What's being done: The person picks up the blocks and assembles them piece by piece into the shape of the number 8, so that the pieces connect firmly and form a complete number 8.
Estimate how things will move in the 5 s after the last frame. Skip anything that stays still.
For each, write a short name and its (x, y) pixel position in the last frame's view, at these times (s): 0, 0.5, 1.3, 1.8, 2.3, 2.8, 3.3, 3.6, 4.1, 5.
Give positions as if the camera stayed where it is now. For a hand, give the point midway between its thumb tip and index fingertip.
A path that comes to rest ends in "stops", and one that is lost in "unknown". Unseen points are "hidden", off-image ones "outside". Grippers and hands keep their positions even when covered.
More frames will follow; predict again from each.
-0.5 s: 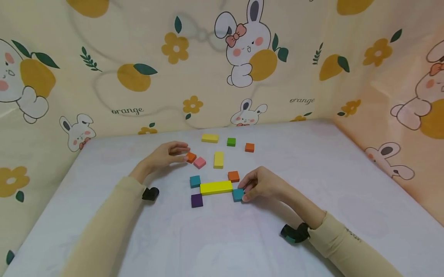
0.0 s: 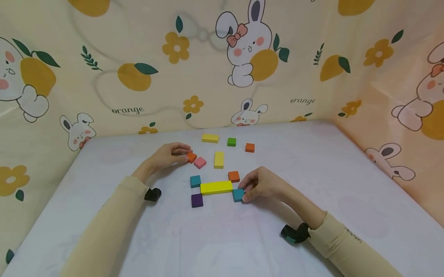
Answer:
orange square block: (191, 157) (191, 157) (186, 155) (181, 180) (199, 213) (200, 216) (201, 214) stops
left hand: (194, 153) (193, 155) (188, 153) (182, 178) (202, 210) (204, 216) (203, 214) (202, 214) (201, 214) (196, 204)

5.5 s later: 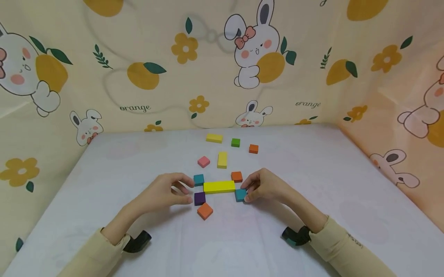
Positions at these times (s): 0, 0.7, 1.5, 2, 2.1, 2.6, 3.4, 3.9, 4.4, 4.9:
left hand: (198, 193) (200, 198) (202, 199) stops

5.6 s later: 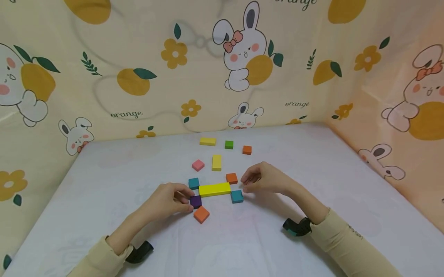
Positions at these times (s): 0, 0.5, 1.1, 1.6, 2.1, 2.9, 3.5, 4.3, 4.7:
orange square block: (247, 150) (247, 150) (247, 150) (246, 149) (247, 150) (247, 150) (247, 150) (242, 156) (243, 180)
right hand: (247, 186) (252, 156) (253, 148) (253, 149) (253, 149) (252, 150) (252, 150) (247, 157) (248, 181)

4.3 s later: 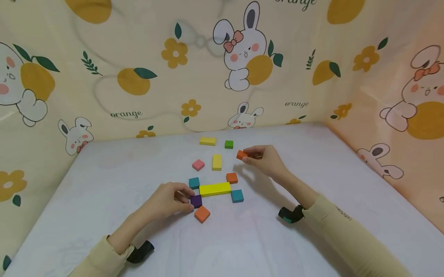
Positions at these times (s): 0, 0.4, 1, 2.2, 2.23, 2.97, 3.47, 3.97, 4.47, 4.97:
orange square block: (242, 155) (244, 180) (243, 208) (236, 209) stops
right hand: (247, 157) (248, 180) (248, 209) (244, 212) stops

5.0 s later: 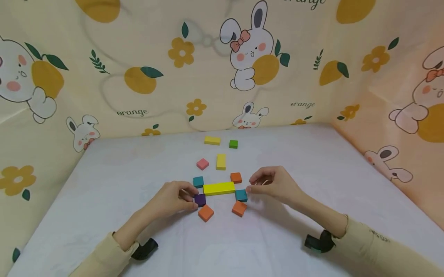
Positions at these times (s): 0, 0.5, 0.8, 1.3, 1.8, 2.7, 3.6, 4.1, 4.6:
right hand: (252, 187) (241, 156) (234, 154) (226, 158) (228, 159) (231, 160) stops

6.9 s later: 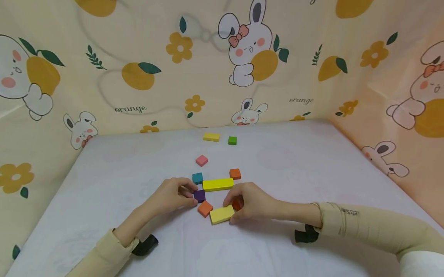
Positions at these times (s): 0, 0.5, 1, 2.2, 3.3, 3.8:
left hand: (202, 196) (202, 196) (202, 196) (208, 206) stops

